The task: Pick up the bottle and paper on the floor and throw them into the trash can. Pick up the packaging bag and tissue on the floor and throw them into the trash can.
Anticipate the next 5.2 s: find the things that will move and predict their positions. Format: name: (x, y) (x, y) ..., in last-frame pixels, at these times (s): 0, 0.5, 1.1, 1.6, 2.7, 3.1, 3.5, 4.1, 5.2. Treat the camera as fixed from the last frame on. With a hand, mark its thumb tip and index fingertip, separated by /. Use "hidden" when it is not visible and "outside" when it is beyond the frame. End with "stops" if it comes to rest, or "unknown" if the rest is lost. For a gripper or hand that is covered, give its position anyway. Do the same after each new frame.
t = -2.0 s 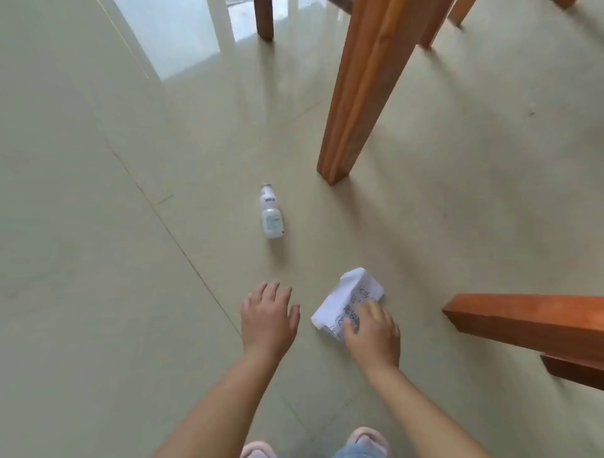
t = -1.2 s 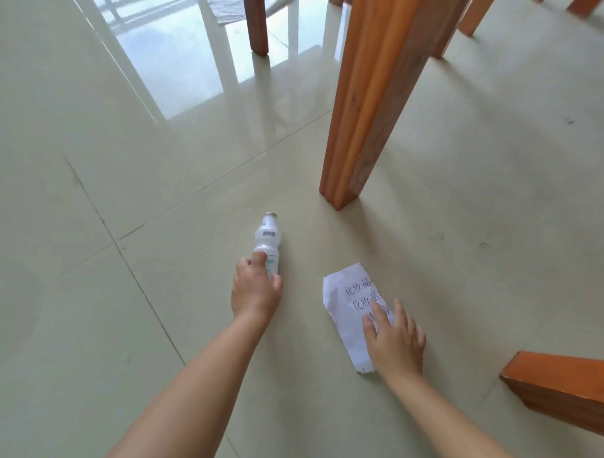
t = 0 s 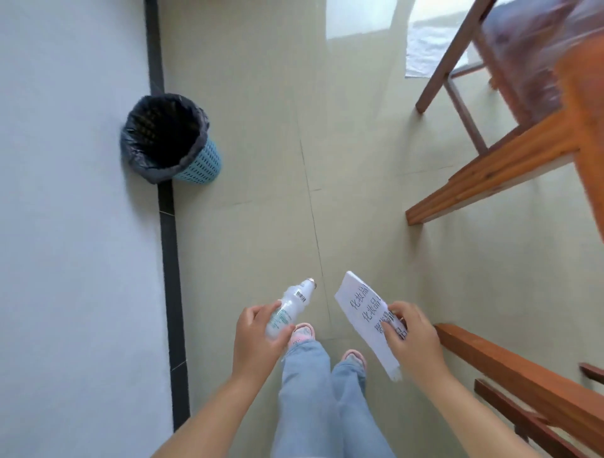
small white bottle: (291, 306) (52, 190) outside (84, 66) hidden hidden hidden hidden hidden
paper with handwriting: (370, 319) (249, 164) outside (147, 95) hidden hidden hidden hidden hidden
left hand: (289, 324)/(280, 300) (143, 230)/(120, 223) (76, 53)/(63, 56) (122, 104)/(118, 109) outside outside outside outside outside
right hand: (387, 329)/(387, 316) (266, 152)/(262, 139) outside (150, 84)/(150, 84) outside outside outside outside outside

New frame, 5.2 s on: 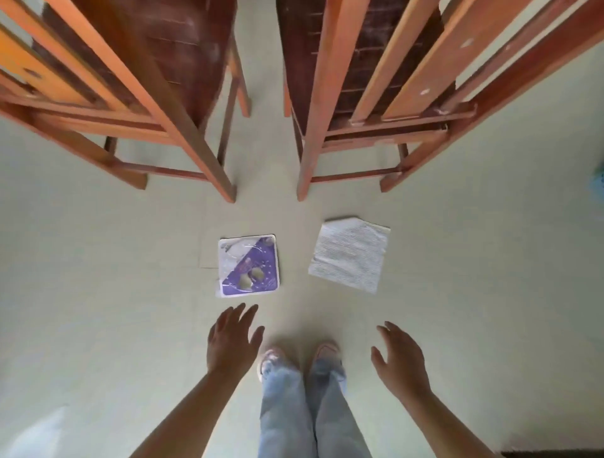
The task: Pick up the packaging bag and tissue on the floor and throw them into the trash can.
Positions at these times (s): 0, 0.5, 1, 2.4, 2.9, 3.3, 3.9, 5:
purple and white packaging bag: (248, 265) (248, 265) (252, 266) (267, 257) (269, 244) (305, 282) (514, 355) outside
white textured tissue: (350, 254) (350, 254) (339, 261) (319, 273) (317, 270) (353, 296) outside outside
left hand: (263, 331)/(256, 326) (271, 286)/(259, 269) (271, 287)/(262, 268) (273, 278)/(271, 264) (266, 258)/(265, 248) (288, 280)/(290, 269) (487, 350)/(508, 291) outside
right hand: (374, 349)/(377, 343) (333, 276)/(340, 261) (335, 278)/(334, 270) (315, 274)/(313, 276) (315, 271)/(313, 274) (366, 303)/(361, 307) outside outside

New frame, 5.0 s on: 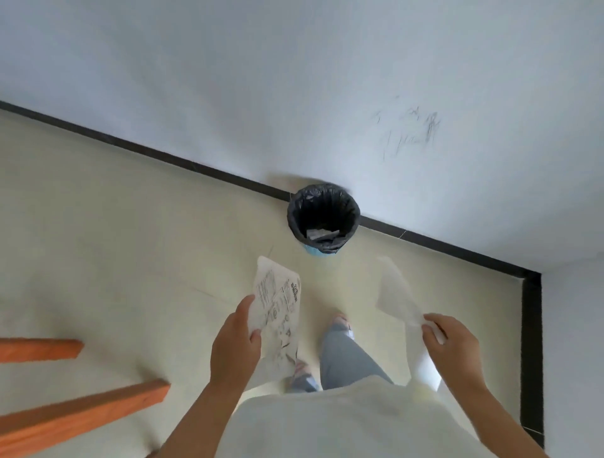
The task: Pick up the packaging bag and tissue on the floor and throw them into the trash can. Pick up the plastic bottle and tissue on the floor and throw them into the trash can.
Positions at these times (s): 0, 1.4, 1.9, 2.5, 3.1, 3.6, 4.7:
purple and white packaging bag: (276, 319) (312, 208) (307, 215) (307, 215) (307, 215) hidden hidden
white textured tissue: (408, 316) (328, 225) (324, 221) (324, 221) (324, 221) hidden hidden
left hand: (254, 330)/(249, 295) (308, 218)/(306, 204) (302, 196)/(299, 192) (314, 172)/(297, 179) (446, 352)/(420, 383) outside unknown
right hand: (428, 328)/(423, 319) (320, 229)/(317, 228) (326, 198)/(328, 198) (349, 139)/(345, 143) (386, 305)/(362, 306) outside unknown

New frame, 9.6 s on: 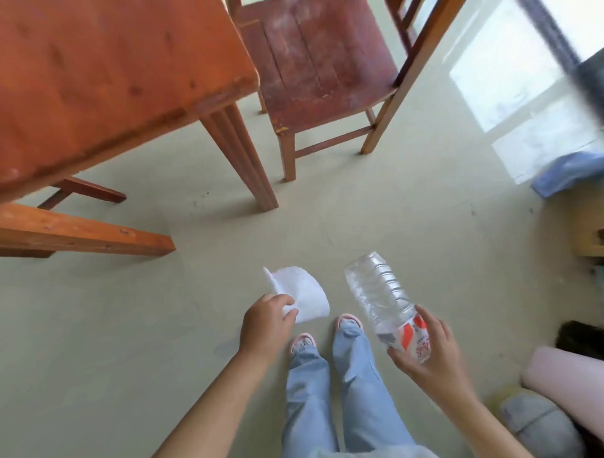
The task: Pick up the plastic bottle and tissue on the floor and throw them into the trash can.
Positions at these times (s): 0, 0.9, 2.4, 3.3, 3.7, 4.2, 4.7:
folded white tissue: (299, 293) outside outside outside outside outside outside
clear plastic bottle with red label: (389, 307) outside outside outside outside outside outside
left hand: (291, 303)/(289, 292) outside outside outside outside outside outside
right hand: (390, 351)/(410, 305) outside outside outside outside outside outside

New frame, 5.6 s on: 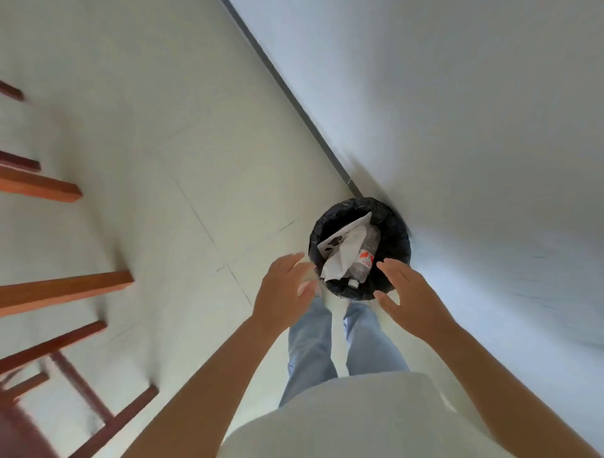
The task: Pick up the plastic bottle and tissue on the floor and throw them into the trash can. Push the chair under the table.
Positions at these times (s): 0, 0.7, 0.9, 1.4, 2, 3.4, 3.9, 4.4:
wooden chair with dark slatted seat: (38, 411) (38, 411) (38, 411) (38, 411) (38, 411) (26, 422) outside (2, 377)
left hand: (312, 284)/(310, 273) outside outside outside outside outside outside outside
right hand: (377, 288)/(378, 259) outside/(213, 452) outside outside outside outside outside outside

